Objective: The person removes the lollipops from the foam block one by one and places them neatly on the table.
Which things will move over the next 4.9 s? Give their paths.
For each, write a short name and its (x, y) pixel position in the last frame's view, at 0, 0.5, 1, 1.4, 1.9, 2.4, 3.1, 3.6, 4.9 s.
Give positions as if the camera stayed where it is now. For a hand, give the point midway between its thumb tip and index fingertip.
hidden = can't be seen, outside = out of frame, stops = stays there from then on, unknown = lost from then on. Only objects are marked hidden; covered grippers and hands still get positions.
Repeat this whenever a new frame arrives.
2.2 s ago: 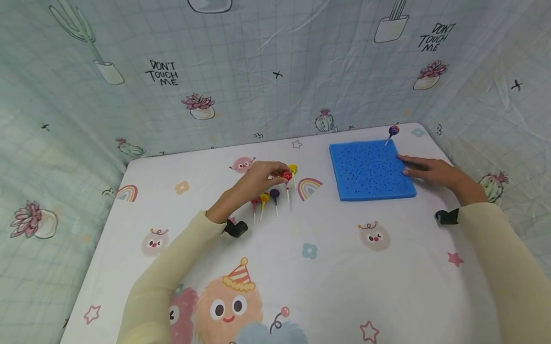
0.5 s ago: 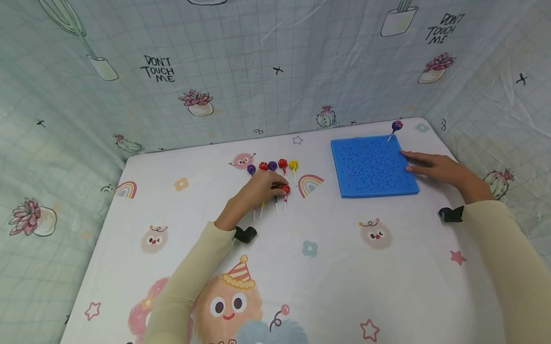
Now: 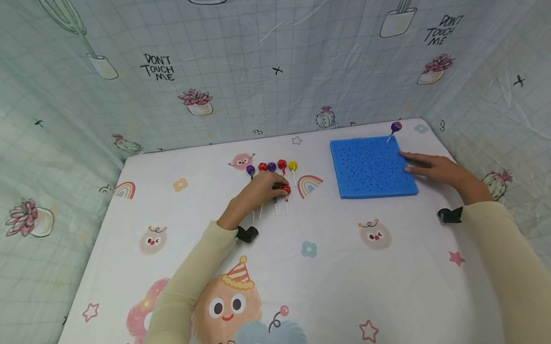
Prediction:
purple lollipop: (396, 127) (396, 127) (396, 127) (396, 127) (396, 127) (396, 127) (396, 128) (399, 126) (384, 119)
left hand: (287, 191) (285, 185) (309, 168) (348, 149) (371, 133) (398, 124) (401, 128) (403, 124) (388, 117)

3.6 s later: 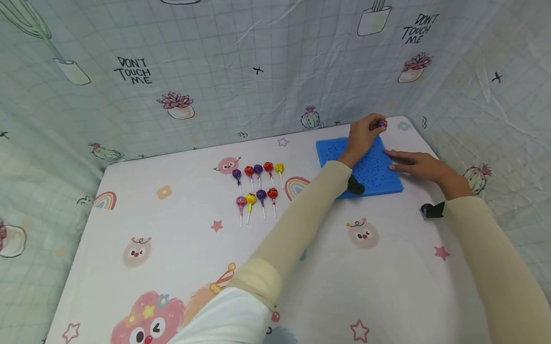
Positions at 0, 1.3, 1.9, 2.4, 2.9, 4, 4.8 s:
purple lollipop: (381, 124) (366, 117) (362, 116) (356, 116) (342, 118) (312, 134) (287, 160)
left hand: (385, 122) (370, 115) (367, 113) (361, 113) (345, 116) (315, 133) (288, 160)

